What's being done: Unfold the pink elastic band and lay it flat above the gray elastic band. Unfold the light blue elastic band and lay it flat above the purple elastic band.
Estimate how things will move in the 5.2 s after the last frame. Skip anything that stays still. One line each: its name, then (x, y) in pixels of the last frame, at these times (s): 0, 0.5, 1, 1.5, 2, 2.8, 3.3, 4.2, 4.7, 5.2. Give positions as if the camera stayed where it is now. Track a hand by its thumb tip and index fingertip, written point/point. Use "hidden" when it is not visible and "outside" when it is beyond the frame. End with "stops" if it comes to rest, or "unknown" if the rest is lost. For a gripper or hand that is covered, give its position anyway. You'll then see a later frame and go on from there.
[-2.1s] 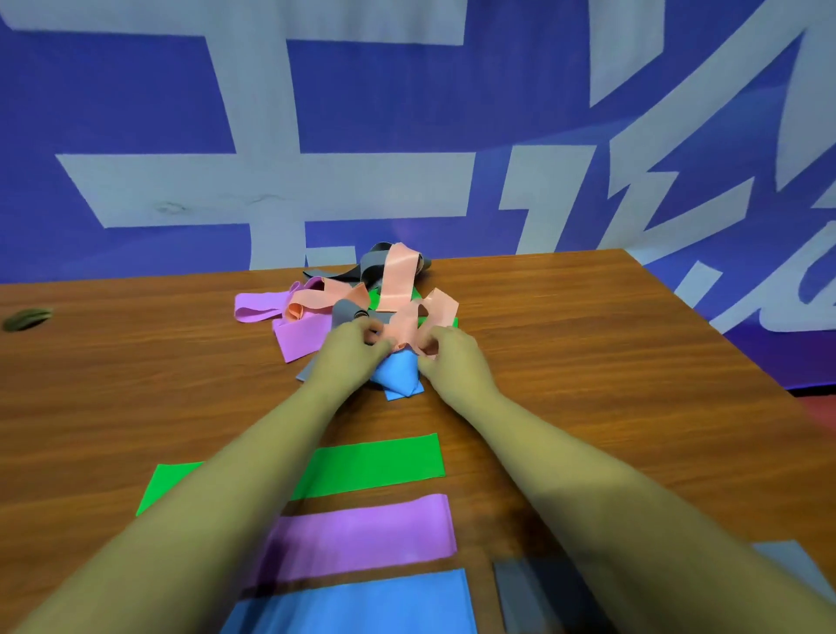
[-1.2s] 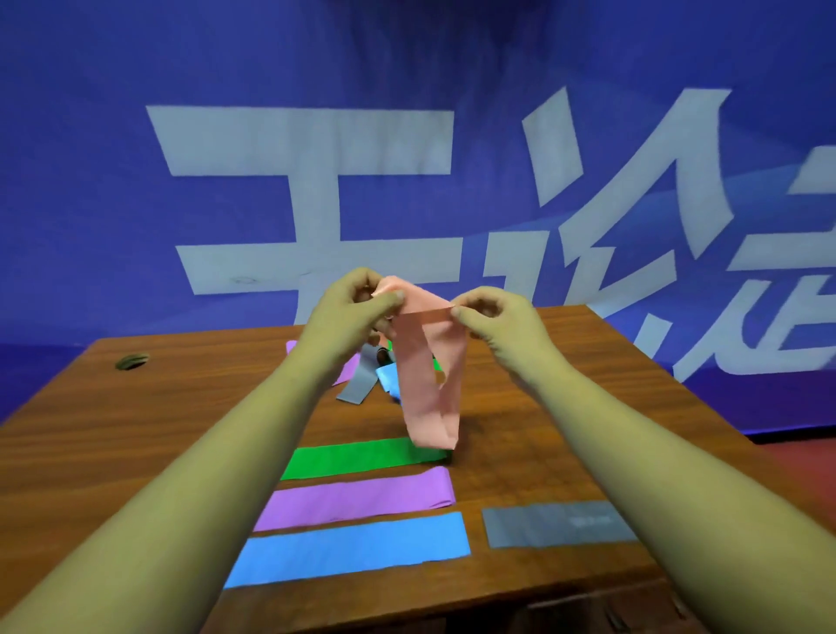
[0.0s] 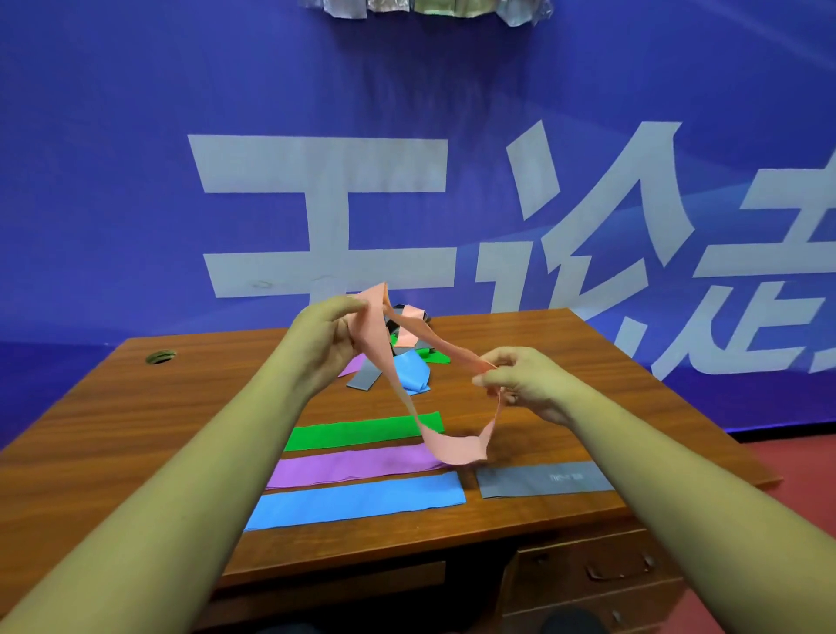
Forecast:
pink elastic band: (425, 379) (403, 378) (439, 369) (476, 359) (503, 392) (481, 407) (544, 439) (523, 436) stops
light blue elastic band: (411, 371) (411, 371) (411, 371) (411, 371) (411, 371) (411, 371) (411, 371) (411, 368) (411, 348) (415, 313)
left hand: (364, 305)/(379, 305) (430, 302)/(439, 297) (449, 319)/(447, 306) (480, 389)/(483, 379) (450, 433)/(451, 436) (401, 407)/(397, 406) (473, 432)/(473, 419) (400, 381)/(395, 374) (409, 342)/(405, 344) (408, 283)/(402, 288)
right hand: (474, 385)/(472, 375) (436, 295)/(439, 311) (444, 282)/(444, 289) (500, 267)/(497, 274) (583, 327)/(577, 335) (573, 392)/(566, 395) (626, 417)/(624, 424) (431, 382)/(440, 374) (422, 341)/(426, 342) (429, 271)/(424, 283)

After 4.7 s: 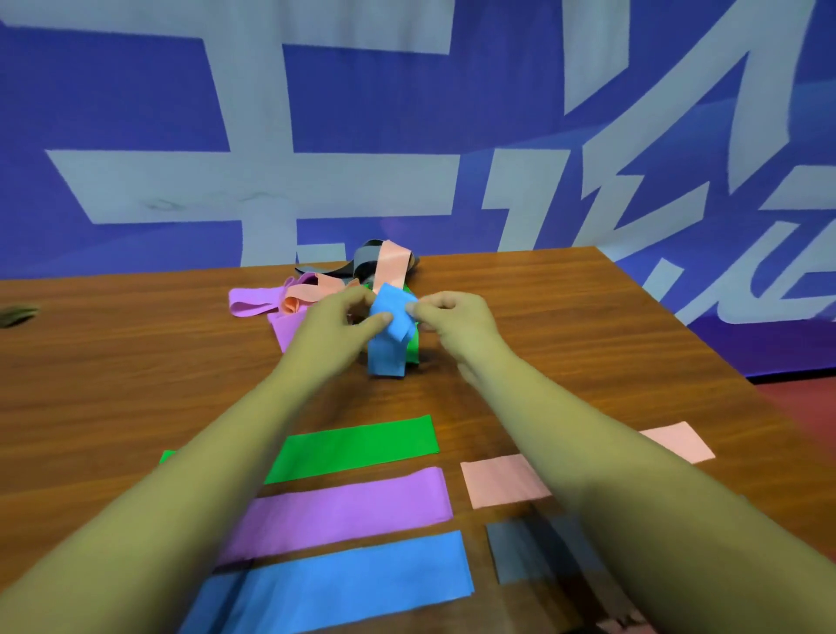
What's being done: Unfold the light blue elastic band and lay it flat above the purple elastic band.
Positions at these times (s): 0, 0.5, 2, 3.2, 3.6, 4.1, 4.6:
light blue elastic band: (391, 328) (398, 299) (437, 441) (294, 574) outside outside (292, 624)
left hand: (387, 316)/(381, 318) (383, 229)/(372, 240) (486, 457)/(437, 363) (174, 587)/(188, 569) (115, 613)/(104, 600) (122, 615)/(108, 601) (188, 440)/(191, 437)
right hand: (407, 312)/(414, 315) (430, 206)/(417, 230) (507, 342)/(507, 342) (490, 443)/(478, 447) (450, 529)/(469, 558) (441, 539)/(458, 519) (378, 418)/(392, 391)

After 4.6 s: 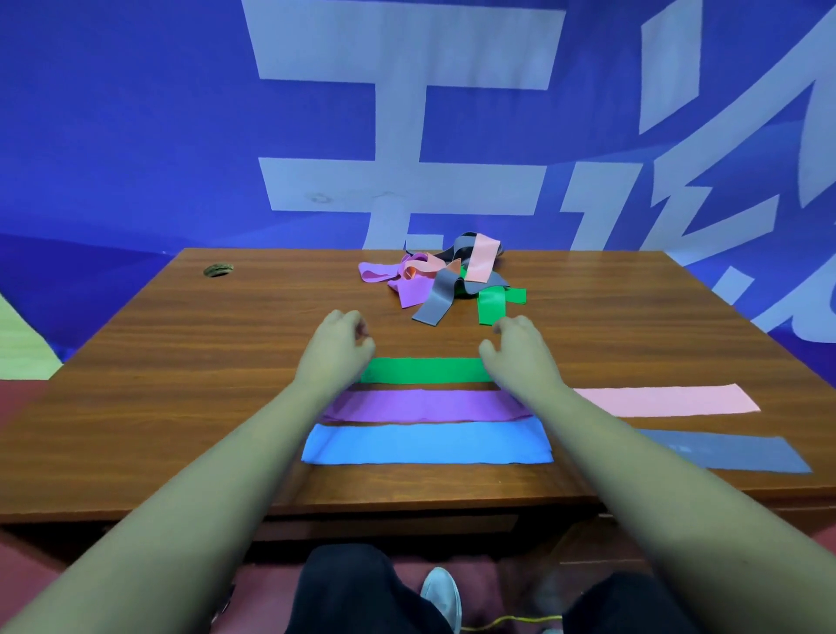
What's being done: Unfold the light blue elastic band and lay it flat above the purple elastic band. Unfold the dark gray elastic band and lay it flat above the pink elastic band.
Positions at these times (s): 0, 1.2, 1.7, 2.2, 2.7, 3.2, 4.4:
dark gray elastic band: (440, 295) (458, 248) (476, 263) (535, 302) (641, 388) (675, 447) (662, 445)
left hand: (364, 340)/(364, 339) (445, 251)/(452, 243) (495, 227)/(488, 209) (521, 340)/(518, 339) (552, 392)/(554, 386) (590, 427)/(593, 410) (602, 423)/(600, 403)
right hand: (489, 340)/(495, 327) (472, 234)/(465, 243) (512, 168)/(508, 166) (634, 220)/(634, 222) (763, 364)/(764, 366) (786, 439)/(798, 448) (759, 410)/(767, 407)

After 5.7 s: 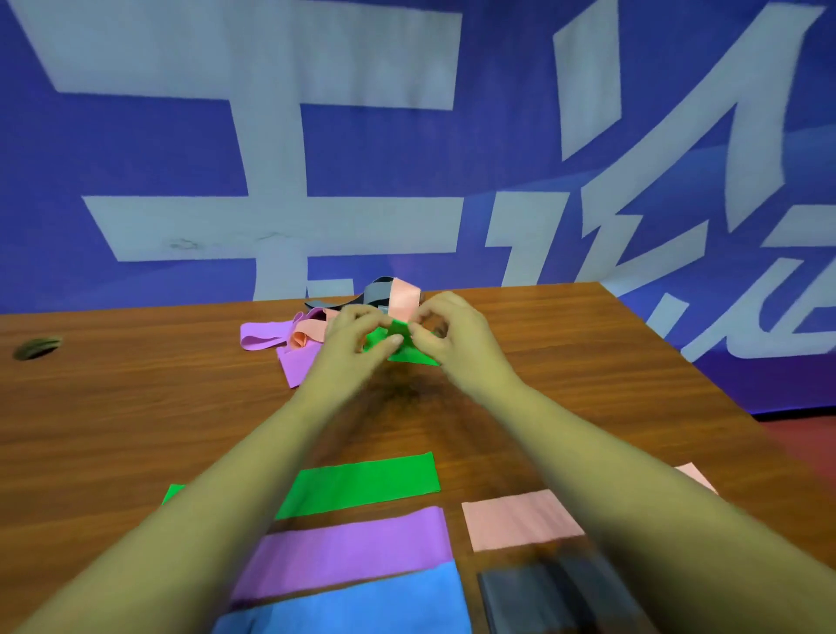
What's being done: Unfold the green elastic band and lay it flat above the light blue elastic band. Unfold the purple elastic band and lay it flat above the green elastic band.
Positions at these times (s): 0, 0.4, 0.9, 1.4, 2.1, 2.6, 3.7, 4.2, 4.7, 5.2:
green elastic band: (400, 342) (411, 313) (384, 410) (356, 441) (297, 501) (300, 491) stops
purple elastic band: (299, 362) (299, 362) (299, 362) (299, 362) (299, 362) (299, 362) (310, 359) (284, 347) (285, 372) (311, 396)
left hand: (401, 339)/(401, 327) (413, 270)/(421, 273) (405, 408)/(422, 398) (242, 516)/(251, 525) (167, 500)/(143, 494) (176, 489)/(166, 481) (297, 368)/(279, 382) (268, 310)/(269, 309) (257, 246)/(270, 236) (299, 458)/(314, 450)
right hand: (411, 329)/(411, 330) (435, 257)/(424, 246) (452, 197)/(444, 200) (499, 289)/(495, 295) (422, 455)/(428, 460) (430, 460)/(429, 468) (333, 378)/(336, 366) (293, 311)/(292, 320) (281, 210)/(277, 206) (402, 202)/(389, 214)

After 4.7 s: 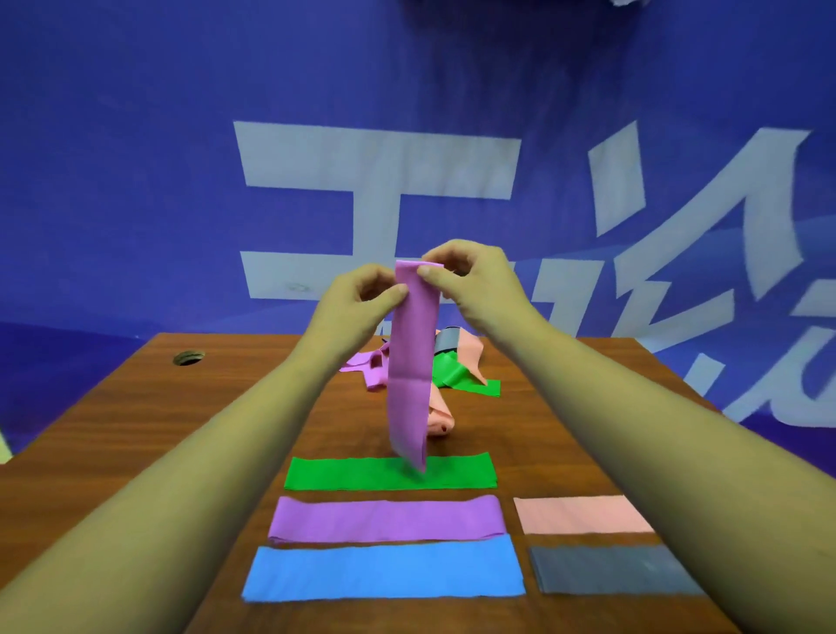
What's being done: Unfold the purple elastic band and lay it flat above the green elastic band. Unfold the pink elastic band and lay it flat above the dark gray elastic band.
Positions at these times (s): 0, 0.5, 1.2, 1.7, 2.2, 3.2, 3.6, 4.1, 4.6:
purple elastic band: (411, 366) (430, 381) (397, 494) (391, 520) (383, 522) (381, 519) (407, 519) (417, 518) (395, 519)
left hand: (404, 288)/(409, 283) (416, 423)/(422, 422) (295, 487)/(285, 477) (292, 508)/(283, 492) (303, 508)/(308, 488) (323, 528)/(331, 500) (376, 505)/(381, 480) (413, 522)/(419, 495) (405, 428)/(407, 425)
right hand: (423, 269)/(420, 266) (494, 267)/(486, 273) (515, 468)/(507, 470) (497, 494)/(495, 498) (462, 505)/(458, 477) (439, 529)/(434, 495) (475, 489)/(485, 469) (505, 493)/(498, 483) (473, 436)/(477, 422)

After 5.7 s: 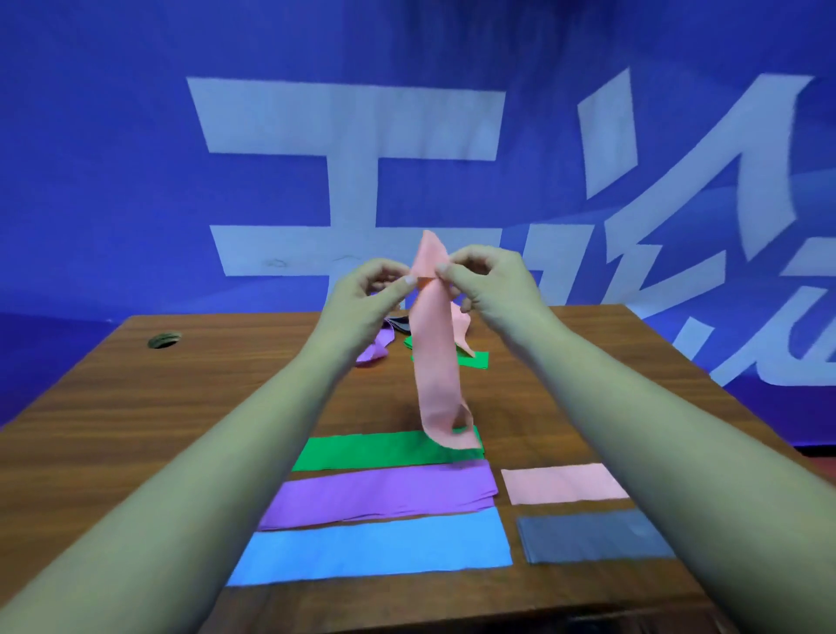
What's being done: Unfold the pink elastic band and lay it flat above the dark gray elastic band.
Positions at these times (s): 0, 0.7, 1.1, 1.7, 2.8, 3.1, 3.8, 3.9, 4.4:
pink elastic band: (435, 346) (420, 392) (455, 362) (442, 389) (479, 376) (519, 406) (614, 465) (616, 474) (603, 478)
left hand: (414, 278)/(413, 282) (408, 261)/(412, 268) (415, 264)/(429, 263) (414, 267)/(429, 264) (489, 382)/(496, 378) (499, 443)/(502, 448) (512, 462)/(511, 461) (516, 467)/(516, 466) (512, 466)/(511, 452)
right hand: (442, 269)/(440, 280) (453, 289)/(455, 292) (459, 276)/(475, 290) (453, 281)/(446, 301) (517, 256)/(507, 260) (613, 301)/(606, 297) (731, 452)/(727, 448) (727, 458)/(728, 456) (707, 470)/(708, 471)

